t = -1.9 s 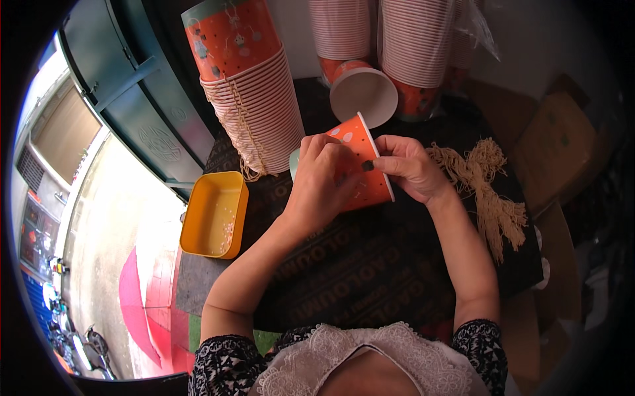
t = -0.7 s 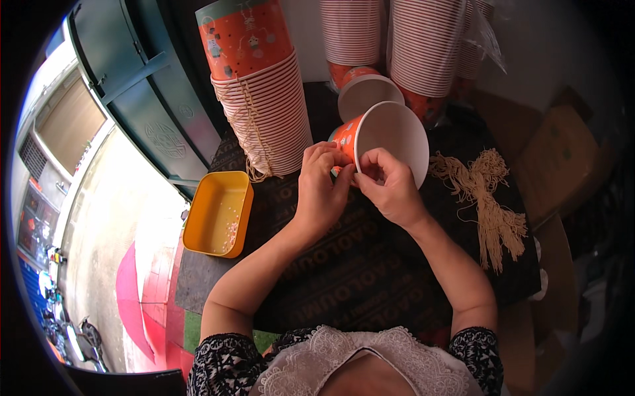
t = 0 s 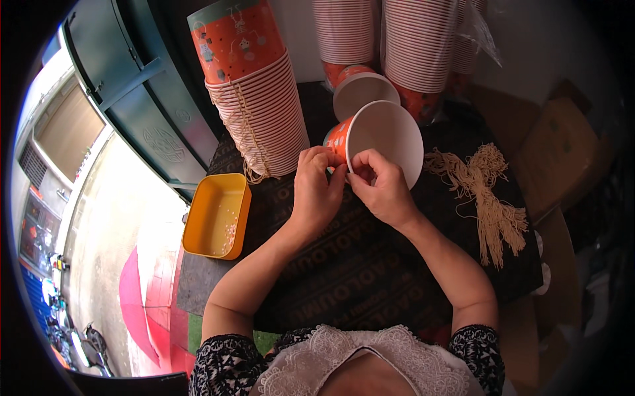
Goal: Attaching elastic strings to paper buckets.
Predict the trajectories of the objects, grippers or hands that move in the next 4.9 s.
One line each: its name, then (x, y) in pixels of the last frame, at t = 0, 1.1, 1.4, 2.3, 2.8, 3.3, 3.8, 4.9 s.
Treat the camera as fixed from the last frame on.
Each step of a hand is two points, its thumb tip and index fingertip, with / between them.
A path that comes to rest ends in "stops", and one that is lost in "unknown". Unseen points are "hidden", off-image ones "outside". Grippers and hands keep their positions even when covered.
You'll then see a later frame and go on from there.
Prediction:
orange patterned paper bucket: (376, 144) (367, 141) (355, 143) (341, 155) (350, 162) (353, 167) (355, 166) (339, 159)
left hand: (342, 169)/(337, 164) (339, 170)/(334, 166) (230, 184)/(228, 182) (322, 156)/(304, 122) (358, 192)/(346, 124) (363, 207)/(346, 151) (360, 208)/(350, 157) (341, 181)/(339, 172)
right hand: (348, 174)/(353, 168) (350, 175)/(354, 169) (364, 169)/(368, 166) (377, 189)/(369, 185) (387, 149)/(376, 150) (384, 145)/(370, 149) (387, 143)/(374, 148) (348, 177)/(348, 182)

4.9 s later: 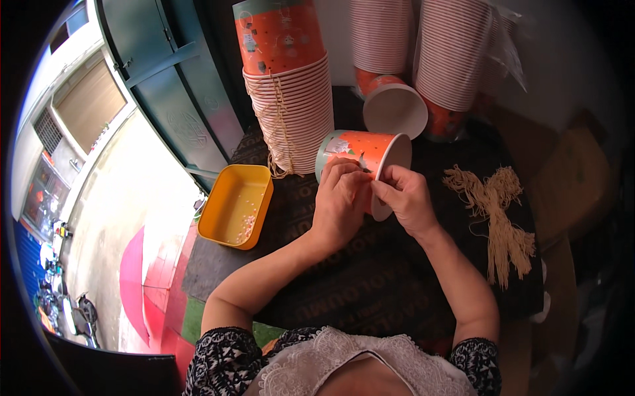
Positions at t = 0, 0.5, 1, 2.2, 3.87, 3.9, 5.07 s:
orange patterned paper bucket: (367, 163) (368, 161) (356, 167) (362, 181) (355, 164) stops
beige elastic string: hidden hidden hidden (470, 228) (415, 190) (414, 191) (394, 223)
left hand: (365, 185)/(365, 176) (364, 186)/(364, 175) (245, 185)/(244, 182) (343, 209)/(347, 199) (366, 221)/(365, 227) (364, 221)/(362, 228) (376, 202)/(372, 204)
right hand: (374, 182)/(372, 187) (369, 185)/(372, 191) (365, 186)/(373, 192) (422, 261)/(427, 259) (456, 161)/(459, 166) (457, 161)/(460, 166) (387, 211)/(390, 213)

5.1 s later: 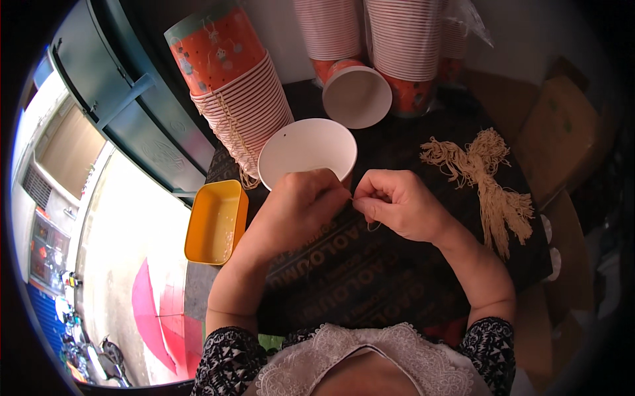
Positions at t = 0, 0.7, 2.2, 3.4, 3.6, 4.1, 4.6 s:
orange patterned paper bucket: (309, 158) (309, 166) (311, 172) (299, 185) (300, 186) (312, 188) (321, 172)
beige elastic string: (365, 216) (370, 229) (369, 233) (364, 232) (369, 231) (372, 233) (377, 230)
left hand: (341, 198)/(338, 201) (317, 201)/(309, 195) (324, 209)/(315, 208) (338, 203)/(339, 202) (338, 204)/(337, 204) (354, 217)/(354, 215) (354, 201)/(354, 204)
right hand: (356, 204)/(360, 207) (355, 201)/(361, 209) (353, 209)/(359, 216) (351, 204)/(351, 208) (354, 193)/(357, 209) (363, 196)/(368, 207) (365, 195)/(374, 199)

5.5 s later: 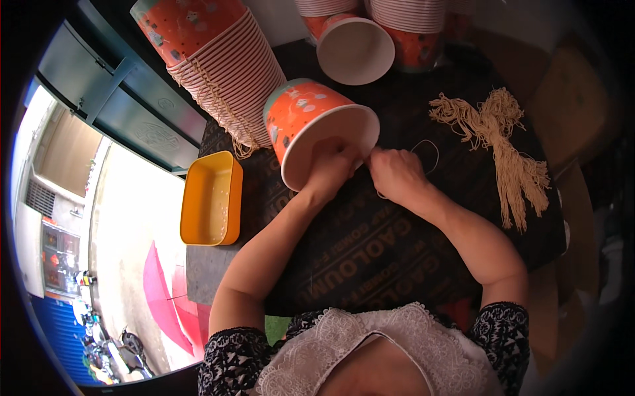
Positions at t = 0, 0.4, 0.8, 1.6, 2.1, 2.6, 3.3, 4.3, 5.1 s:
beige elastic string: (383, 195) (382, 190) (379, 185) (336, 241) (336, 242) (337, 239) stops
left hand: (360, 149)/(361, 155) (363, 148)/(361, 159) (368, 158)/(364, 161) (359, 156)/(362, 156) (353, 155)/(357, 154) (357, 156)/(359, 152) (358, 153)/(356, 149) (357, 159)/(355, 156) (356, 161)/(359, 148)
right hand: (372, 164)/(376, 168) (368, 158)/(368, 165) (370, 149)/(367, 158) (363, 157)/(364, 155) (373, 148)/(366, 135) (372, 148)/(362, 138) (368, 152)/(370, 148) stops

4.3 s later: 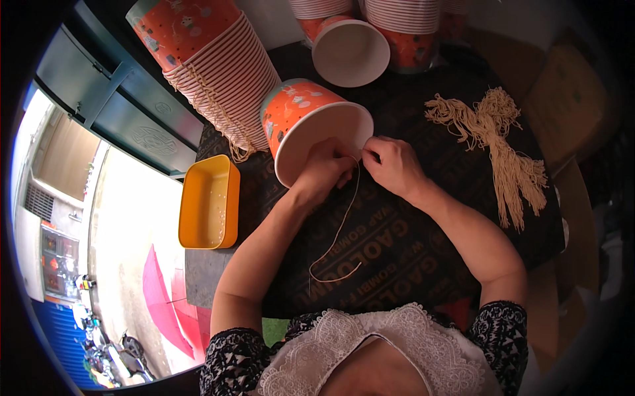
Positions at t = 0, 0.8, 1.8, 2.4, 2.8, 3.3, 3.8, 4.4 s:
left hand: (353, 162)/(351, 159) (351, 163)/(355, 151) (350, 162)/(348, 155) (345, 157)/(344, 154) (341, 152)/(339, 153) (352, 158)/(353, 164) (354, 157)/(350, 159) (353, 156)/(350, 158)
right hand: (365, 154)/(365, 152) (364, 155)/(362, 153) (364, 155)/(355, 150) (364, 163)/(363, 162) (370, 169)/(370, 168) (371, 165)/(367, 163) (368, 160)/(369, 159) (365, 156)/(366, 154)

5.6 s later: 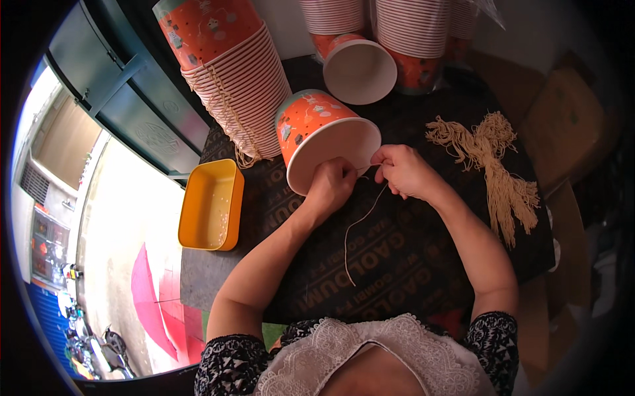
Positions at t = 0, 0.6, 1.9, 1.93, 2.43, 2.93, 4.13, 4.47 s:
left hand: (354, 171)/(352, 174) (351, 173)/(351, 175) (354, 174)/(353, 171) (354, 174)/(353, 170) (354, 174)/(353, 172) (347, 167)/(350, 162) (349, 174)/(346, 156) (345, 176)/(345, 155)
right hand: (379, 169)/(376, 168) (375, 180)/(373, 175) (379, 167)/(384, 165) (375, 167)/(379, 163) (364, 175)/(366, 169) (361, 173)/(360, 170) (360, 170)/(362, 169) (362, 176)/(362, 176)

